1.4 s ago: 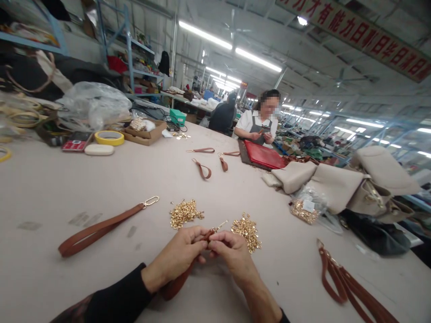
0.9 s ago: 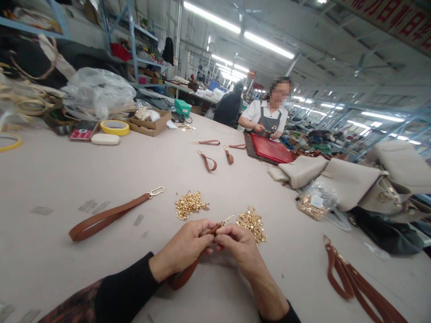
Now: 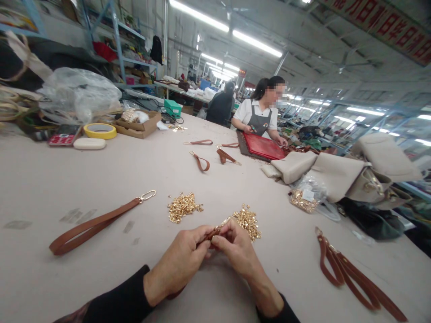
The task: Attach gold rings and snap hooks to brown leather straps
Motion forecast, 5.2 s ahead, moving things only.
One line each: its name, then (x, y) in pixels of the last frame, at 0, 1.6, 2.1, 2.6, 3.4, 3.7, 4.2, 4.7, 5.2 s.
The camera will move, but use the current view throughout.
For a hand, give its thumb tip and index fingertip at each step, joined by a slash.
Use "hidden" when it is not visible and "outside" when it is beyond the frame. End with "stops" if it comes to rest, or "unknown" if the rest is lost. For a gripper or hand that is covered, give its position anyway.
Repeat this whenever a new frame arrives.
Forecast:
brown leather strap with gold snap hook: (202, 244) hidden hidden (209, 239) (194, 272) (193, 264) (186, 251) (190, 258) (192, 261)
right hand: (213, 238)/(222, 235) (221, 224)/(223, 221) (214, 230)/(219, 225) (220, 229)/(217, 221) (230, 230)/(229, 228) (239, 221)/(236, 210) (258, 249)/(252, 247) (254, 240)/(249, 243) (219, 238)/(213, 239)

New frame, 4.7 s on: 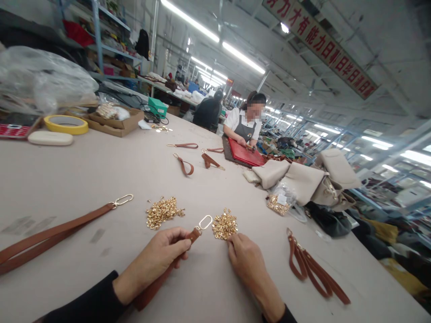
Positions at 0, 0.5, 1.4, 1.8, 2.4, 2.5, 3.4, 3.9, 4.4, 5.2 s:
brown leather strap with gold snap hook: (168, 266) (167, 270) (170, 271) (187, 245) (183, 269) (179, 269) (194, 244) (201, 247) (185, 270) (200, 269)
left hand: (195, 242)/(191, 247) (195, 243)/(197, 244) (198, 250)/(196, 253) (197, 246)/(196, 249) (202, 241)/(206, 233) (202, 245)/(206, 231) (195, 254)/(202, 255) (194, 254)/(201, 261) (201, 250)/(195, 248) (198, 257)/(193, 255)
right hand: (234, 244)/(229, 247) (199, 244)/(193, 246) (197, 247)/(201, 249) (191, 254)/(190, 239) (208, 233)/(192, 239) (209, 232)/(193, 238) (197, 264)/(203, 242) (196, 266)/(203, 244) (199, 257)/(201, 263) (205, 251)/(212, 270)

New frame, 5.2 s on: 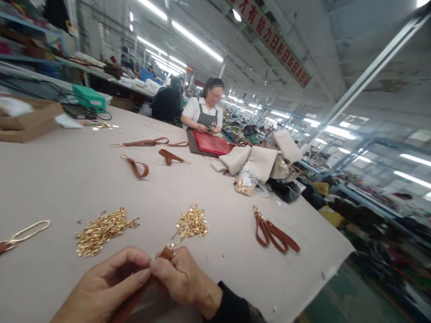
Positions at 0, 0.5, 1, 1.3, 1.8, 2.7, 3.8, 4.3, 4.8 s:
brown leather strap with gold snap hook: (143, 289) (185, 251) (276, 231) stops
brown leather strap with gold snap hook: (7, 245) (7, 245) hidden hidden outside outside (14, 307) (77, 249) (81, 251)
left hand: (148, 272)/(145, 271) (42, 234)/(50, 224) outside outside (63, 233)/(83, 231) (76, 233)/(91, 222) (103, 250)/(122, 232) (108, 247)/(124, 233) (111, 250)/(125, 231)
right hand: (150, 265)/(166, 280) (194, 225)/(196, 248) (220, 212)/(221, 207) (109, 272)/(91, 275) (102, 257)/(85, 268) (91, 267)/(82, 273) (102, 246)/(108, 244) (106, 248)/(106, 248) (110, 248)/(121, 242)

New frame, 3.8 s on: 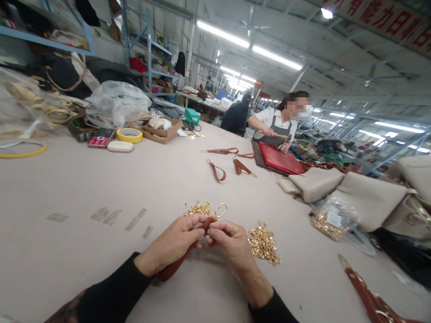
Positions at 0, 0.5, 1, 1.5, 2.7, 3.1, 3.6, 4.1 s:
brown leather strap with gold snap hook: (185, 251) (206, 228) (210, 231) (198, 255) hidden (207, 258) (208, 245) (218, 240)
right hand: (209, 230)/(208, 229) (209, 232)/(208, 233) (212, 234)/(218, 233) (218, 231)/(223, 227) (252, 234)/(243, 228) (237, 241)/(237, 243) (228, 246)/(224, 250) (227, 241)/(225, 245)

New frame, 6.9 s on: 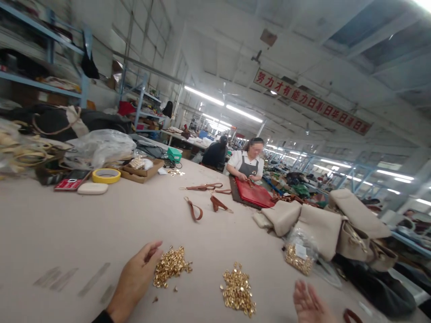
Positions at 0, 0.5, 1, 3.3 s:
brown leather strap with gold snap hook: (215, 205) (215, 205) (210, 203) (111, 234)
brown leather strap with gold snap hook: (222, 205) (222, 205) (213, 204) hidden
left hand: (162, 250)/(161, 245) (160, 248)/(162, 245) (169, 267)/(166, 245) unknown
right hand: (309, 291)/(310, 288) (222, 221)/(229, 212) (210, 206)/(212, 202) unknown

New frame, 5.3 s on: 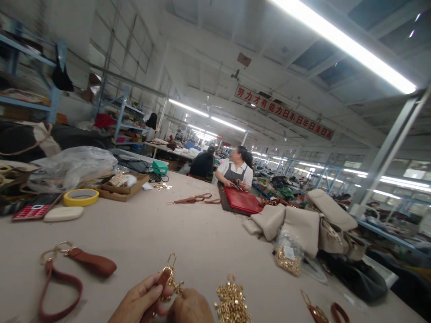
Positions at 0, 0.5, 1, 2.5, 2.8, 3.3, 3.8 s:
brown leather strap with gold snap hook: (156, 296) (169, 304) (183, 314) outside (192, 321) (195, 311) outside

